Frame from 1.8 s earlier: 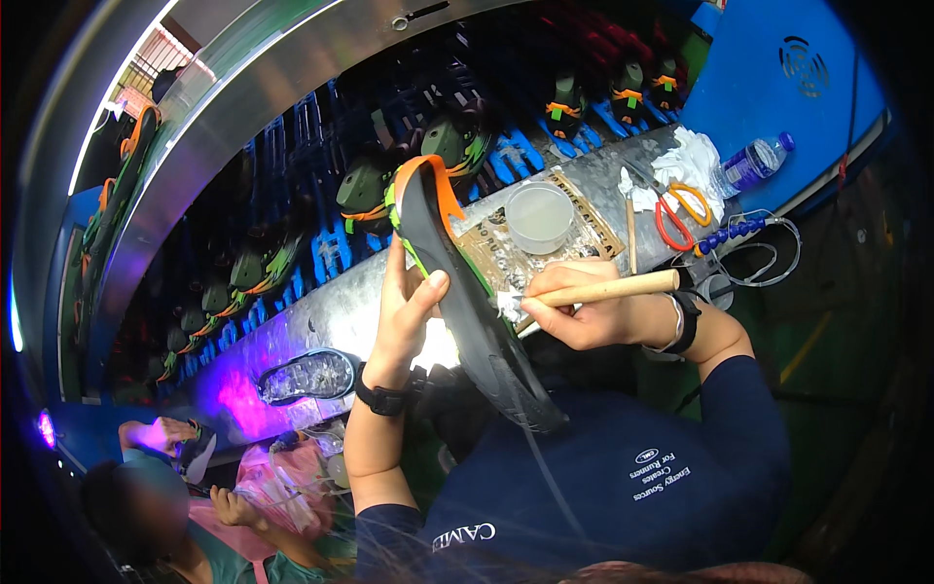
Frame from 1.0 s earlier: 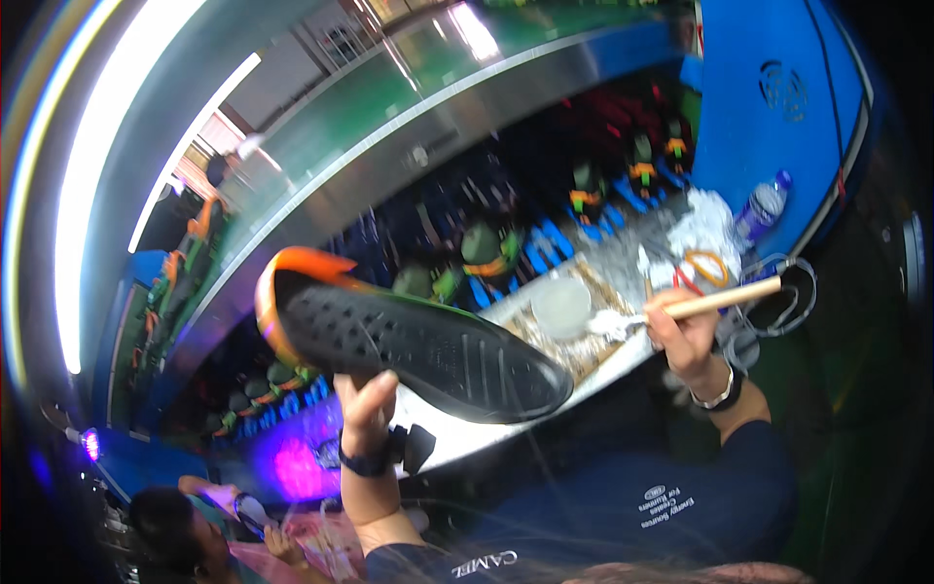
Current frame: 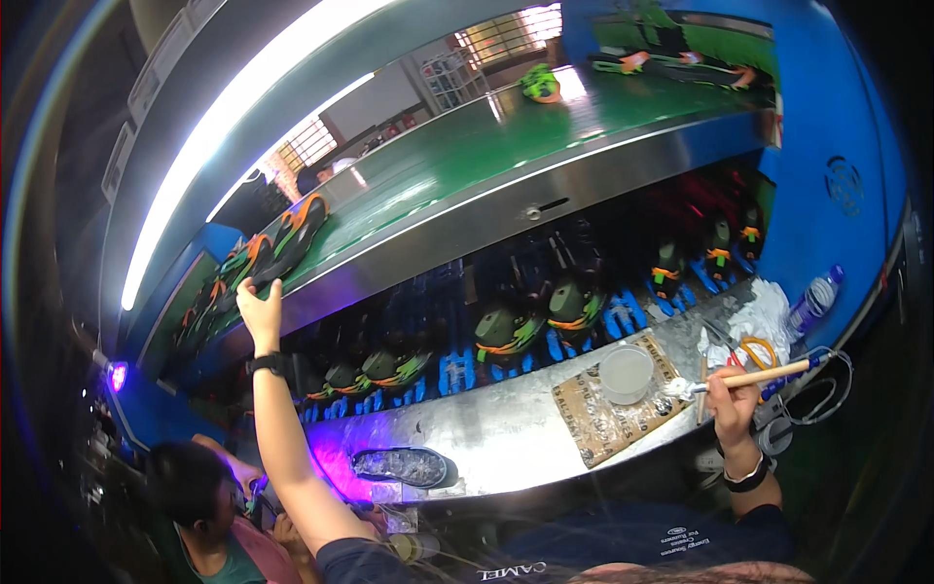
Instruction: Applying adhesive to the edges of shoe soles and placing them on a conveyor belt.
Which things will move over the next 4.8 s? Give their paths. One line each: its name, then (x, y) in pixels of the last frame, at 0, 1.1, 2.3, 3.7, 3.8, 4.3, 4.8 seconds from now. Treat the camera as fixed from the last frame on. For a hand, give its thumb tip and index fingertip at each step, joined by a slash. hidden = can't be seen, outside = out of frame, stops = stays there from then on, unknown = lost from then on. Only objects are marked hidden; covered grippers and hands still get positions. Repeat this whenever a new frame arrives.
wooden-handled adhesive brush: (741, 380) (712, 376) (670, 348) (632, 402) stops
black sole with orange and green trim: (290, 242) (263, 238) (499, 436) (487, 402) (485, 402) (478, 409) (469, 409)
left hand: (278, 279)/(250, 275) (262, 233)/(236, 215) (495, 463)/(496, 436) (530, 451)/(510, 400) (527, 450)/(508, 400) (530, 454)/(509, 415) (522, 453)/(501, 417)
right hand: (714, 382)/(713, 382) (682, 381)/(684, 382) (647, 360)/(651, 361) (593, 418)/(592, 413) (592, 416)/(593, 410) (598, 426)/(602, 427) (600, 418)/(602, 416)

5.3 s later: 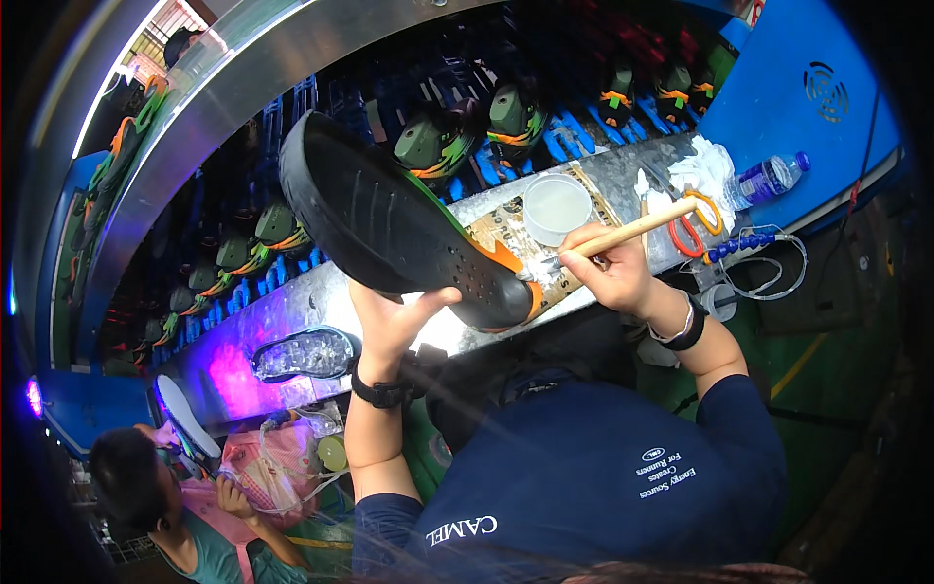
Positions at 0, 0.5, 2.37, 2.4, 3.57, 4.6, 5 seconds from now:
wooden-handled adhesive brush: (611, 238) (601, 217) (579, 232) (578, 232) (798, 299) (719, 229) (707, 228)
black sole with orange and green trim: (404, 234) (415, 236) (481, 260) (481, 260) outside stops
black sole with orange and green trim: hidden hidden hidden hidden hidden (112, 149) (148, 46)
left hand: (461, 292)/(423, 246) (441, 282)/(416, 228) (501, 312)/(464, 240) (502, 313)/(465, 241) outside (128, 142)/(126, 164) (106, 131)/(93, 76)
right hand: (567, 256)/(569, 253) (553, 245)/(552, 240) (517, 224)/(523, 217) (517, 224)/(523, 217) (770, 268)/(775, 265) (686, 217)/(688, 219) (667, 221)/(670, 219)

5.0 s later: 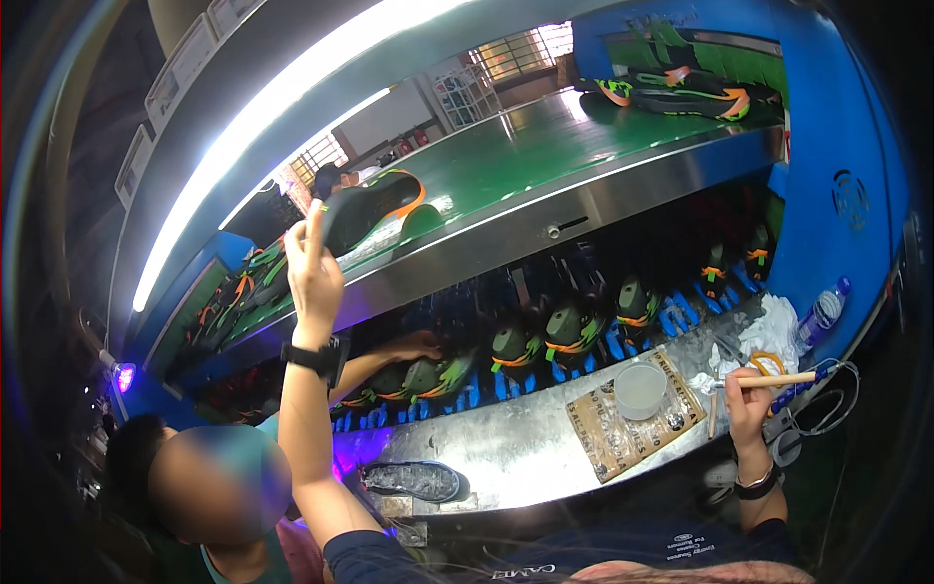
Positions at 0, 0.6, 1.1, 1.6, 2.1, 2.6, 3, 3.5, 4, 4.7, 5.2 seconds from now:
wooden-handled adhesive brush: (759, 381) (760, 399) (704, 354) (689, 358) (681, 372) (680, 380) (659, 396) (648, 405) (643, 415) (654, 403) (652, 410)
black sole with orange and green trim: (365, 209) (399, 238) (422, 418) (507, 491) (531, 489) (549, 502) (557, 506) (555, 507) (554, 503) (559, 501) (560, 499)
left hand: (320, 255)/(317, 207) (431, 230)/(382, 195) (368, 374)/(420, 346) (501, 464)/(550, 470) (519, 456)/(563, 461) (537, 450)/(578, 457) (539, 449)/(579, 457) (538, 448)/(577, 457) (535, 447)/(573, 454) (536, 446)/(570, 450) (535, 447)/(565, 449)
right hand: (728, 382)/(731, 381) (732, 397)/(734, 395) (678, 363)/(679, 365) (664, 372)/(668, 372) (657, 388)/(658, 387) (650, 393)/(651, 391) (628, 411)/(626, 405) (617, 416)/(617, 410) (614, 417)/(617, 416) (616, 419)/(616, 414) (610, 425)/(614, 424)

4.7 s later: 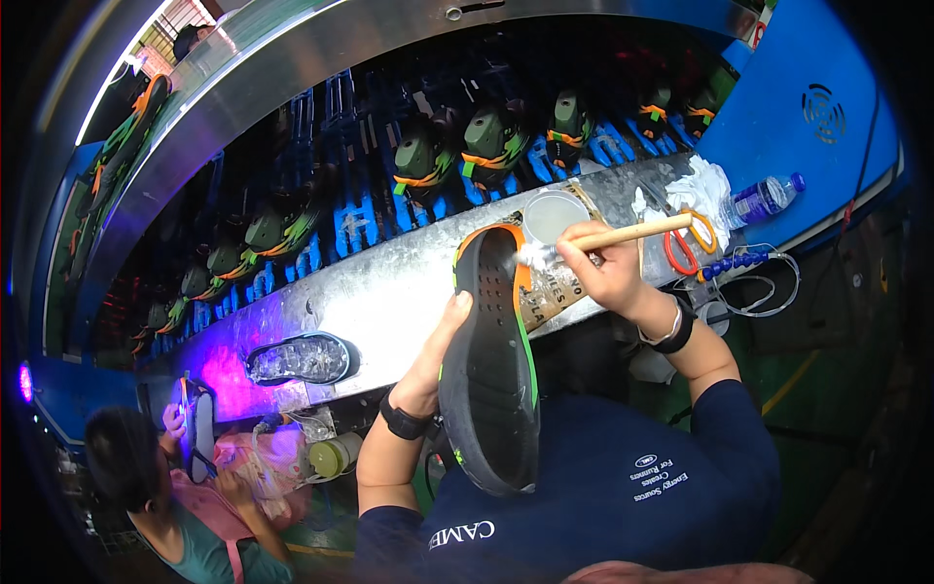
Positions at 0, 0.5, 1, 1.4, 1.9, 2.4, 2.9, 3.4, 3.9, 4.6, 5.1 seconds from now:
wooden-handled adhesive brush: (610, 237) (611, 244) (583, 252) (586, 282) (594, 338) (702, 266) (740, 277) (715, 260) (694, 248) (688, 252) (641, 209)
black sole with orange and green trim: (490, 358) (490, 354) (494, 351) (491, 343) (468, 324) (379, 239) outside outside outside outside hidden
black sole with orange and green trim: hidden hidden hidden hidden hidden hidden (108, 113) (108, 113) (120, 135) (88, 124) (225, 290)
left hand: (465, 290)/(506, 292) (462, 291)/(497, 292) (473, 294)/(480, 269) (468, 288)/(465, 258) (450, 275)/(446, 239) (345, 241)/(328, 171) outside (154, 125)/(121, 130) (133, 145)/(121, 163) (112, 118)/(92, 111) (177, 327)/(186, 251)
right hand: (562, 252)/(561, 246) (557, 260)/(562, 258) (533, 266)/(538, 264) (531, 308)/(539, 304) (532, 360)/(548, 356) (655, 269)/(654, 271) (699, 271)/(697, 274) (677, 258)/(678, 259) (661, 247)/(661, 250) (648, 254)/(647, 256) (604, 220)/(603, 222)

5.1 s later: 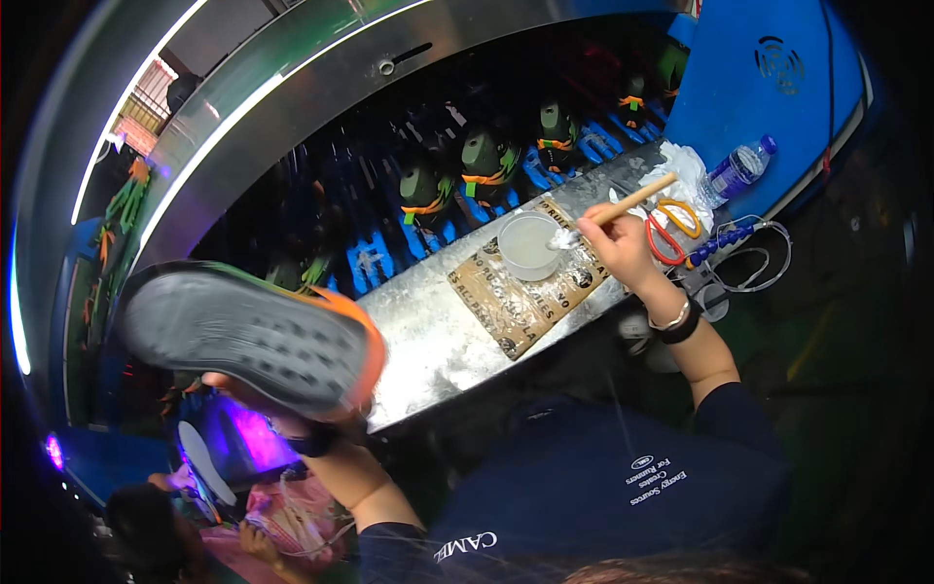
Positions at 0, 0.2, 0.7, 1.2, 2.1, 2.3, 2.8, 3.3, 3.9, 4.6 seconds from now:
wooden-handled adhesive brush: (616, 209) (590, 203) (587, 228) (601, 243) (577, 281) (582, 283) (579, 289) (569, 279) (566, 271) (552, 310)
black sole with orange and green trim: (255, 339) (374, 355) (378, 326) (373, 287) (364, 316) (363, 341) (380, 344) (358, 298) (376, 294) (394, 302)
left hand: (215, 376)/(213, 310) (325, 372)/(372, 319) (382, 364)/(373, 321) (442, 347)/(412, 303) (456, 374)/(429, 323) (452, 379)/(428, 327) (455, 373)/(414, 315) (414, 354)/(390, 302) (409, 342)/(387, 291) unknown
right hand: (582, 226)/(583, 227) (563, 224)/(566, 222) (560, 245)/(562, 241) (558, 274)/(557, 266) (530, 312)/(532, 309) (531, 316)/(532, 314) (528, 311)/(528, 306) (524, 312)/(528, 309) (519, 301)/(515, 299) (501, 329)/(505, 328)

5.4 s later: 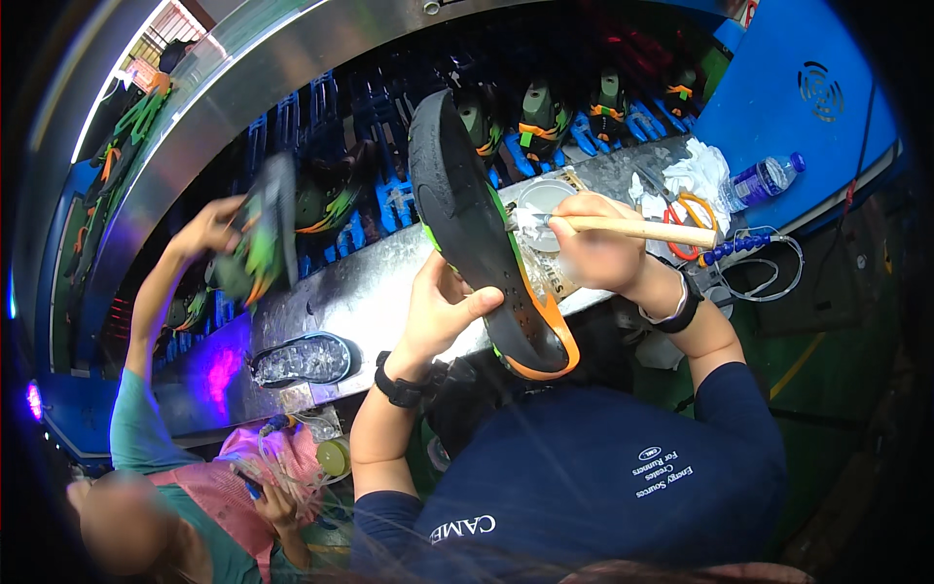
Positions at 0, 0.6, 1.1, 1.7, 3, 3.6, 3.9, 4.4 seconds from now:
wooden-handled adhesive brush: (616, 226) (605, 221) (698, 229) (770, 261) (691, 211) (696, 233) (663, 202) (608, 187)
black sole with orange and green trim: (482, 237) (494, 246) (480, 251) outside outside outside hidden hidden
black sole with orange and green trim: hidden hidden hidden hidden (121, 116) (184, 91) (182, 96) (402, 352)
left hand: (501, 293)/(483, 235) (509, 300)/(492, 242) (475, 247)/(484, 211) outside (102, 166)/(77, 152) (213, 72)/(170, 61) (137, 74)/(164, 62) (398, 305)/(451, 300)
right hand: (557, 226)/(560, 220) (546, 209)/(550, 196) (655, 227)/(658, 219) (740, 245)/(740, 240) (657, 205)/(660, 203) (666, 226)/(665, 223) (626, 206)/(625, 206) (580, 198)/(583, 195)

